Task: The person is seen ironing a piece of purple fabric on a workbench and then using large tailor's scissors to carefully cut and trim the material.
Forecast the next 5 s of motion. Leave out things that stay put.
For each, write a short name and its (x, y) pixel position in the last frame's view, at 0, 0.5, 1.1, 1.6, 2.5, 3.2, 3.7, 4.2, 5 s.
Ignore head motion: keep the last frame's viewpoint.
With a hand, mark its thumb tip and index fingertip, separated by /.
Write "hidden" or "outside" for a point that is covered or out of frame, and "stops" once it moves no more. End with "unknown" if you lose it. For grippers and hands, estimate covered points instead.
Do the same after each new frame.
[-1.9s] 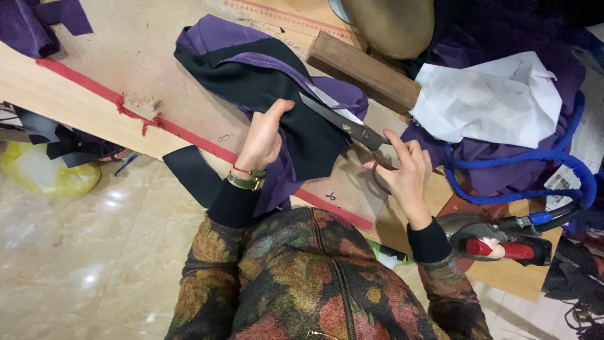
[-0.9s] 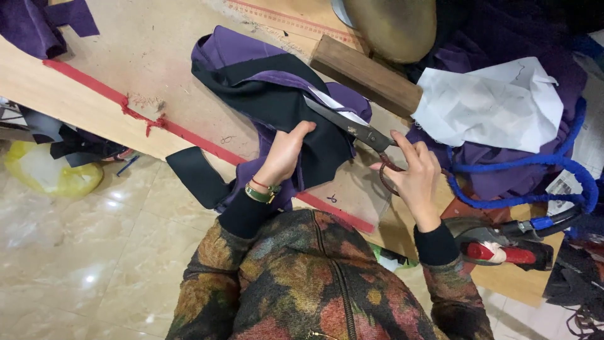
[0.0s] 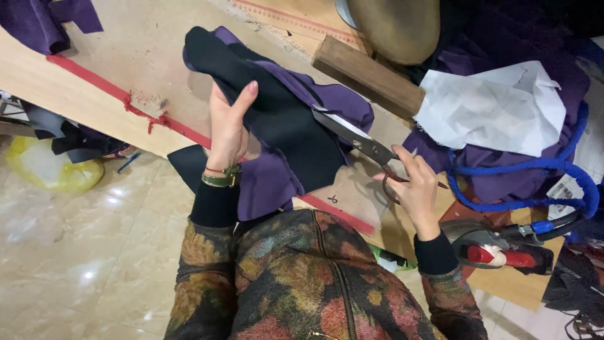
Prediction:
large tailor's scissors: (368, 147) (360, 140) (356, 135) (357, 136) (350, 127) (348, 128) (348, 133) (342, 131) (338, 123)
left hand: (256, 83)/(238, 61) (260, 86)/(258, 80) (259, 89)/(258, 84) (259, 92)/(257, 86) (266, 96)/(265, 88) (238, 73)/(245, 74) (266, 90)/(272, 95) (246, 89)/(245, 80) (267, 94)/(263, 82)
right hand: (373, 176)/(393, 147) (364, 168)/(389, 139) (360, 164)/(383, 134) (362, 167)/(382, 137) (355, 160)/(376, 127) (356, 154)/(373, 127) (359, 159)/(378, 131) (349, 160)/(369, 132) (350, 146)/(371, 119)

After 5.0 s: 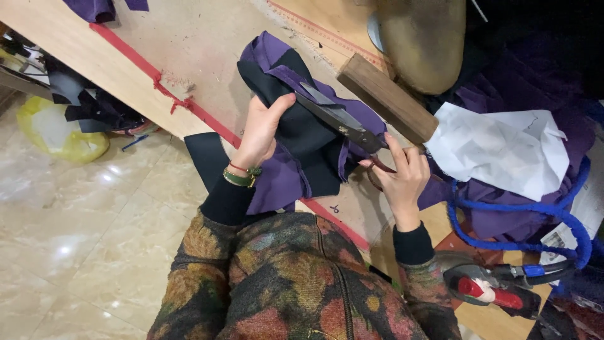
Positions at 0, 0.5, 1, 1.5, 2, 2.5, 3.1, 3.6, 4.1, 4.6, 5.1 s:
large tailor's scissors: (356, 134) (361, 131) (363, 129) (360, 142) (364, 140) (358, 132) (362, 132) (366, 145) (366, 141) (366, 135) (364, 130)
left hand: (296, 94)/(294, 82) (306, 100)/(305, 88) (301, 94)/(298, 81) (285, 87)/(278, 86) (288, 92)/(288, 82) (300, 100)/(299, 89) (313, 107)/(312, 91) (288, 81)/(290, 82) (283, 94)/(279, 92) (289, 85)/(294, 80) (291, 88)/(297, 82)
right hand: (363, 158)/(388, 135) (369, 154)/(393, 130) (369, 156)/(393, 129) (370, 161)/(389, 140) (369, 163)/(393, 140) (367, 155)/(392, 133) (371, 153)/(394, 131) (372, 166)/(395, 143) (369, 165)/(394, 141) (372, 154)/(397, 133) (374, 146)/(397, 127)

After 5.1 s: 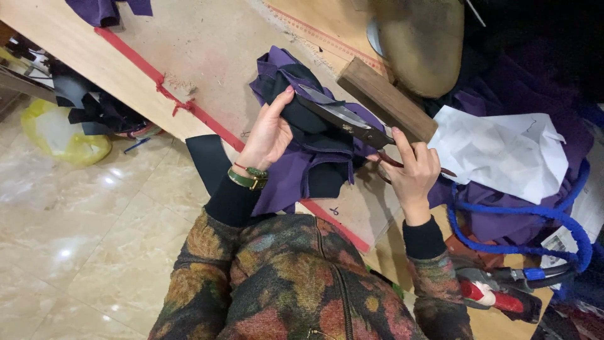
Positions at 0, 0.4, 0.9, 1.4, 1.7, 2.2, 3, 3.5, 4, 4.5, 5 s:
large tailor's scissors: (363, 133) (364, 133) (365, 132) (363, 132) (363, 132) (363, 130) (365, 129) (362, 129) (469, 91) (462, 113) (398, 135)
purple and black sewn fabric piece: (310, 128) (310, 129) (311, 130) (311, 131) (311, 131) (312, 131) (308, 131) (307, 131) (282, 107) stops
left hand: (291, 92)/(297, 86) (292, 89)/(294, 81) (303, 96)/(302, 84) (303, 98)/(303, 85) (305, 98)/(304, 84) (305, 101)/(303, 85) (293, 91)/(296, 75) (293, 88)/(294, 72) (208, 54)/(209, 52) (317, 136)/(324, 119) (320, 125)/(322, 123)
right hand: (373, 149)/(395, 130) (374, 152)/(395, 131) (375, 149)/(396, 129) (371, 153)/(392, 132) (374, 149)/(396, 129) (373, 151)/(395, 130) (365, 164)/(380, 127) (362, 162)/(374, 131) (452, 112)/(471, 104) (444, 126)/(457, 119) (419, 170)/(381, 153)

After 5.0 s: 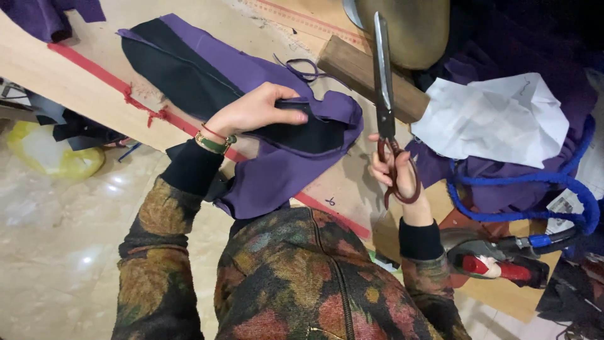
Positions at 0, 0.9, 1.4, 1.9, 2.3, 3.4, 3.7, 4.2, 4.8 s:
large tailor's scissors: (385, 115) (349, 176) (349, 173) (352, 173) (351, 173) (352, 173) (409, 115) (412, 105) (380, 125)
purple and black sewn fabric piece: (257, 106) (245, 102) (245, 103) (245, 102) (244, 103) (245, 104) (255, 104) stops
left hand: (300, 116)/(302, 113) (278, 102)/(278, 85) (288, 109)/(289, 92) (289, 112)/(291, 91) (291, 114)/(293, 94) (294, 113)/(298, 94) (290, 120)/(288, 87) (301, 97)/(300, 94) (308, 95)/(308, 91)
right hand: (410, 150)/(370, 136) (367, 209)/(340, 190) (366, 209)/(344, 183) (363, 209)/(346, 179) (363, 205)/(347, 178) (354, 196)/(351, 187) (403, 140)/(405, 141) (401, 133)/(415, 112) (377, 159)/(400, 121)

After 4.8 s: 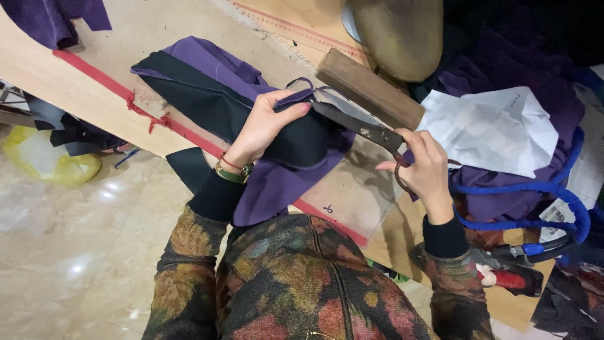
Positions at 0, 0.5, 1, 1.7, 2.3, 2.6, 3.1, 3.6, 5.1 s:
large tailor's scissors: (377, 135) (375, 132) (372, 132) (372, 134) (372, 136) (378, 127) (362, 141) (361, 140) (354, 145)
left hand: (308, 105)/(308, 101) (309, 109)/(311, 104) (314, 117)/(315, 109) (311, 110)/(313, 105) (312, 113)/(315, 108) (308, 102)/(309, 97) (300, 94)/(299, 90) (304, 103)/(303, 98) (317, 122)/(317, 117)
right hand: (375, 168)/(397, 131) (375, 159)/(397, 124) (374, 160)/(393, 123) (376, 162)/(394, 126) (376, 165)/(389, 130) (373, 159)/(391, 129) (359, 171)/(382, 143) (358, 169)/(381, 140) (371, 176)/(355, 156)

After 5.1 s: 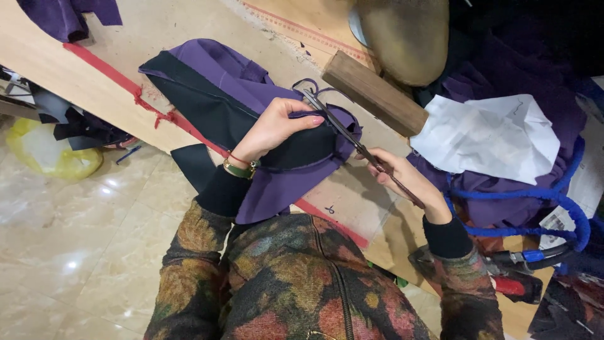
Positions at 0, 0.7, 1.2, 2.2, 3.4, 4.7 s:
large tailor's scissors: (359, 146) (376, 138) (373, 138) (408, 145) (403, 145) (388, 142)
left hand: (324, 122)/(323, 117) (319, 114)/(319, 107) (315, 115)/(319, 110) (313, 125)/(313, 126) (314, 129)/(318, 126) (321, 116)/(323, 111)
right hand: (376, 177)/(359, 158) (370, 173)/(392, 132) (370, 168)/(392, 132) (408, 167)/(431, 133) (406, 163)/(425, 133) (390, 175)/(404, 135)

